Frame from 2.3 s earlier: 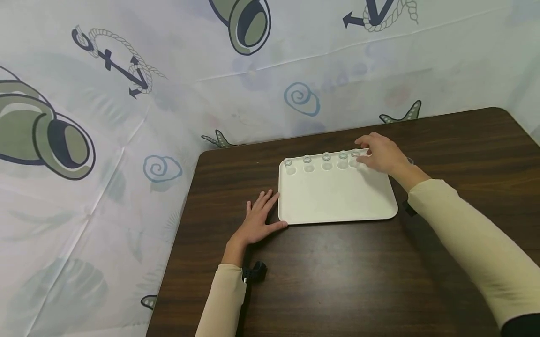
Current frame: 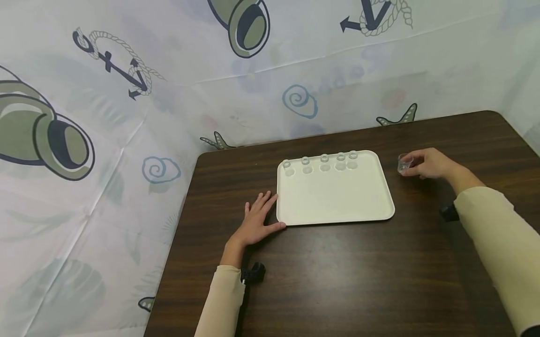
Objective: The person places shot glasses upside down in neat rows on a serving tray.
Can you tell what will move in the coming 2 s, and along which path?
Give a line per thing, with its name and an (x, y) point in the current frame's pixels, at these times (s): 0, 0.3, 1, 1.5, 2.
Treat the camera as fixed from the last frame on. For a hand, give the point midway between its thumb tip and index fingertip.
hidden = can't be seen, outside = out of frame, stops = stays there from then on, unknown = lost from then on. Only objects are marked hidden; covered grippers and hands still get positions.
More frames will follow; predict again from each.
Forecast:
clear shot glass: (404, 164) (404, 148) (376, 153) (371, 157) (369, 158)
right hand: (393, 166) (394, 152) (366, 152) (361, 156) (360, 155)

